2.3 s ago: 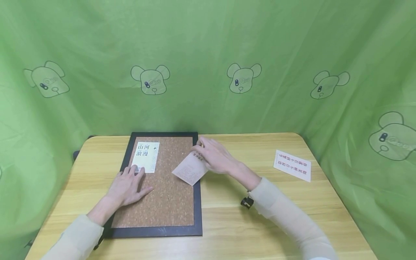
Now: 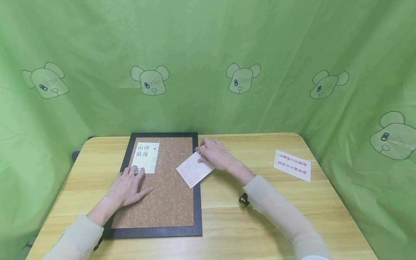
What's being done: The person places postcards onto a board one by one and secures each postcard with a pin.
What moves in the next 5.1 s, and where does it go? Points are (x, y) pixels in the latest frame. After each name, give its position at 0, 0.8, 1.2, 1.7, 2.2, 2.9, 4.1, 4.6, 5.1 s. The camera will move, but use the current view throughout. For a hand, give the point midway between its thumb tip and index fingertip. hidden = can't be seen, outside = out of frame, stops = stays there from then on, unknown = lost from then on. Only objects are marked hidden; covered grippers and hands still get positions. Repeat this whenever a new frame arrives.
right hand: (207, 155) (202, 158) (202, 159) (201, 159) (200, 160) (200, 165) (200, 178) (199, 176) (197, 171)

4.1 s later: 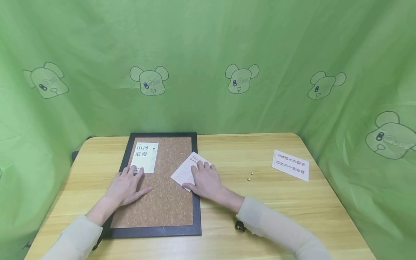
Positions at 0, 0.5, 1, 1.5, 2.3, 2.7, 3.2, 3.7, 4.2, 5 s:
pale pink postcard: (190, 172) (190, 170) (188, 166) (185, 163) (181, 161) (179, 160) (177, 159) (176, 159) stops
right hand: (199, 178) (199, 176) (196, 171) (195, 168) (192, 164) (190, 164) (189, 163) (187, 162) unknown

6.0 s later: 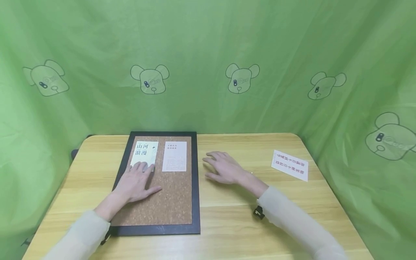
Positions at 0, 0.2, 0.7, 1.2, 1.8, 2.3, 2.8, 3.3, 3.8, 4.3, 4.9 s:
left hand: (169, 175) (173, 174) (178, 173) (181, 173) stops
right hand: (214, 166) (219, 167) (231, 169) (242, 171) (251, 177) (256, 177) stops

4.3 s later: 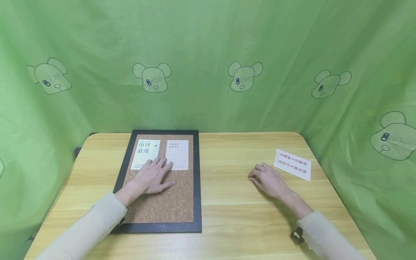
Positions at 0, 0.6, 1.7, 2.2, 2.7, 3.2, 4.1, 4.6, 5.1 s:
gold pushpin: (250, 178) (248, 177) (243, 170) (241, 169) (241, 169) (237, 170) (226, 168) (221, 167) (215, 166)
right hand: (259, 178) (257, 177) (252, 171) (250, 168) (249, 168) (246, 169) (235, 167) (229, 165) (223, 164)

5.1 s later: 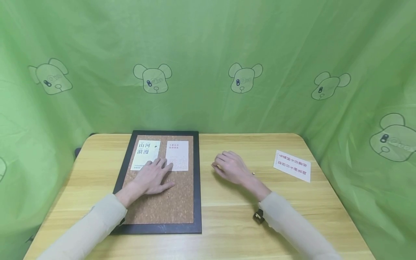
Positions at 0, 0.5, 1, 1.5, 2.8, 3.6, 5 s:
gold pushpin: (214, 167) (207, 164) (202, 161) (195, 158) (188, 147) (185, 145) (185, 146)
right hand: (223, 165) (217, 162) (212, 160) (206, 157) (198, 147) (195, 144) (195, 145)

